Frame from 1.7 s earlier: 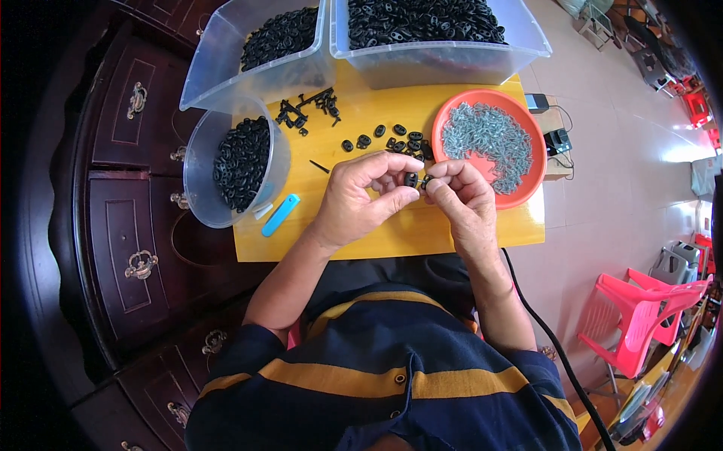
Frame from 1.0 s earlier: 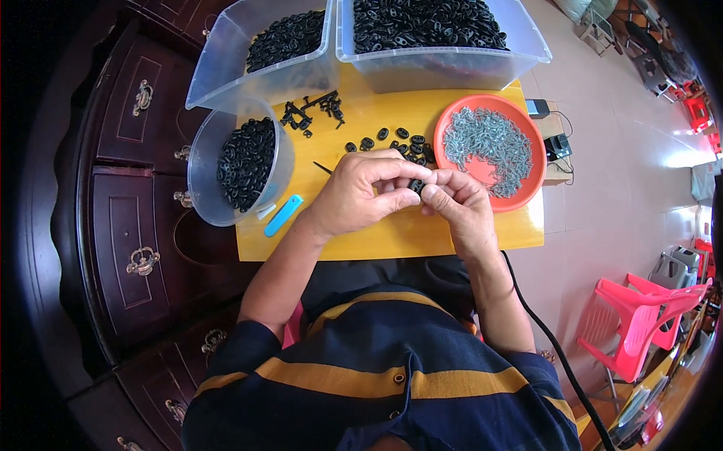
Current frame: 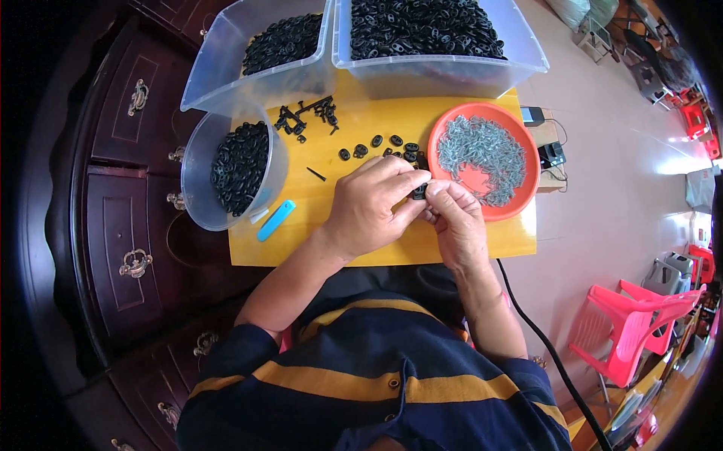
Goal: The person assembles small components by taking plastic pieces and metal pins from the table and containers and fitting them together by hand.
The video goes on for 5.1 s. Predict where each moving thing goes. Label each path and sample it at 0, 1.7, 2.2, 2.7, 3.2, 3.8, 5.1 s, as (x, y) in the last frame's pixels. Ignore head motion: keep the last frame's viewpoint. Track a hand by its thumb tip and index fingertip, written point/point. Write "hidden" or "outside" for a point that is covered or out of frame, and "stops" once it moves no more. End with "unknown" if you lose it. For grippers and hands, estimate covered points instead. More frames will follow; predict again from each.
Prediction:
left hand: (419, 200)/(427, 175) (288, 81)/(280, 42) (359, 165)/(357, 153) (368, 157)/(355, 154) (365, 159)/(358, 159) (415, 184)/(417, 183) (481, 181)/(477, 174)
right hand: (436, 187)/(424, 187) (409, 202)/(403, 205) (409, 206)/(402, 205) (407, 208)/(401, 208) (405, 208)/(400, 206) (429, 185)/(415, 186) (378, 276)/(373, 268)

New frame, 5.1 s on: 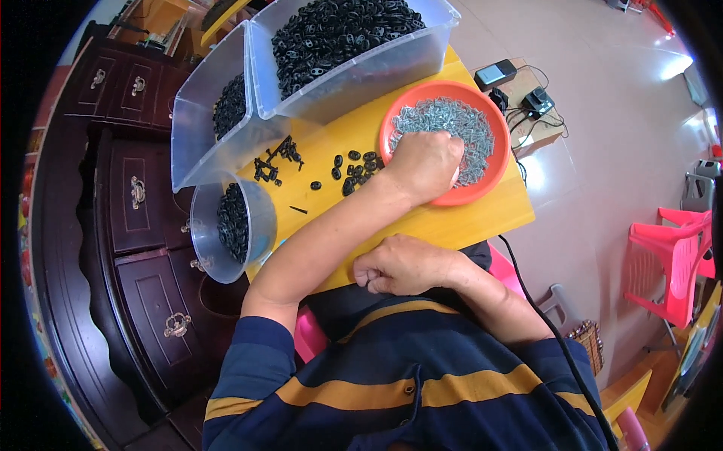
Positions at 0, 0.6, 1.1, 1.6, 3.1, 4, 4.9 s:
small black plastic insert: hidden hidden (375, 210) (373, 214) (401, 176) (397, 182) (385, 194)
left hand: (451, 163)/(446, 157) (361, 171)/(358, 167) (354, 215)/(354, 199) (360, 217)/(355, 198) (366, 192)/(365, 178) (361, 194)/(360, 188) (372, 205)/(369, 180)
right hand: (375, 287)/(367, 281) (369, 250)/(365, 244) (377, 213)/(372, 198) (377, 218)/(375, 203) (406, 177)/(409, 162) (402, 183)/(403, 168) (390, 195)/(390, 179)

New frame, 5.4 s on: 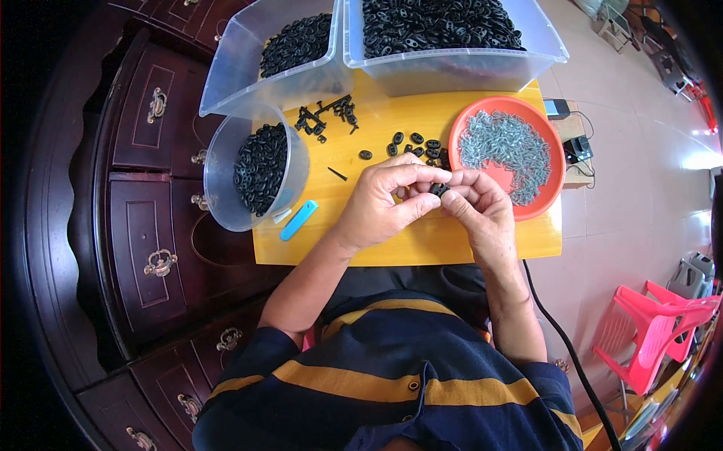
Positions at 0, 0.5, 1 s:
left hand: (434, 201)/(447, 180) (446, 197)/(454, 159) (448, 196)/(459, 170)
right hand: (447, 194)/(451, 179) (456, 184)/(445, 182) (463, 180)/(454, 184)

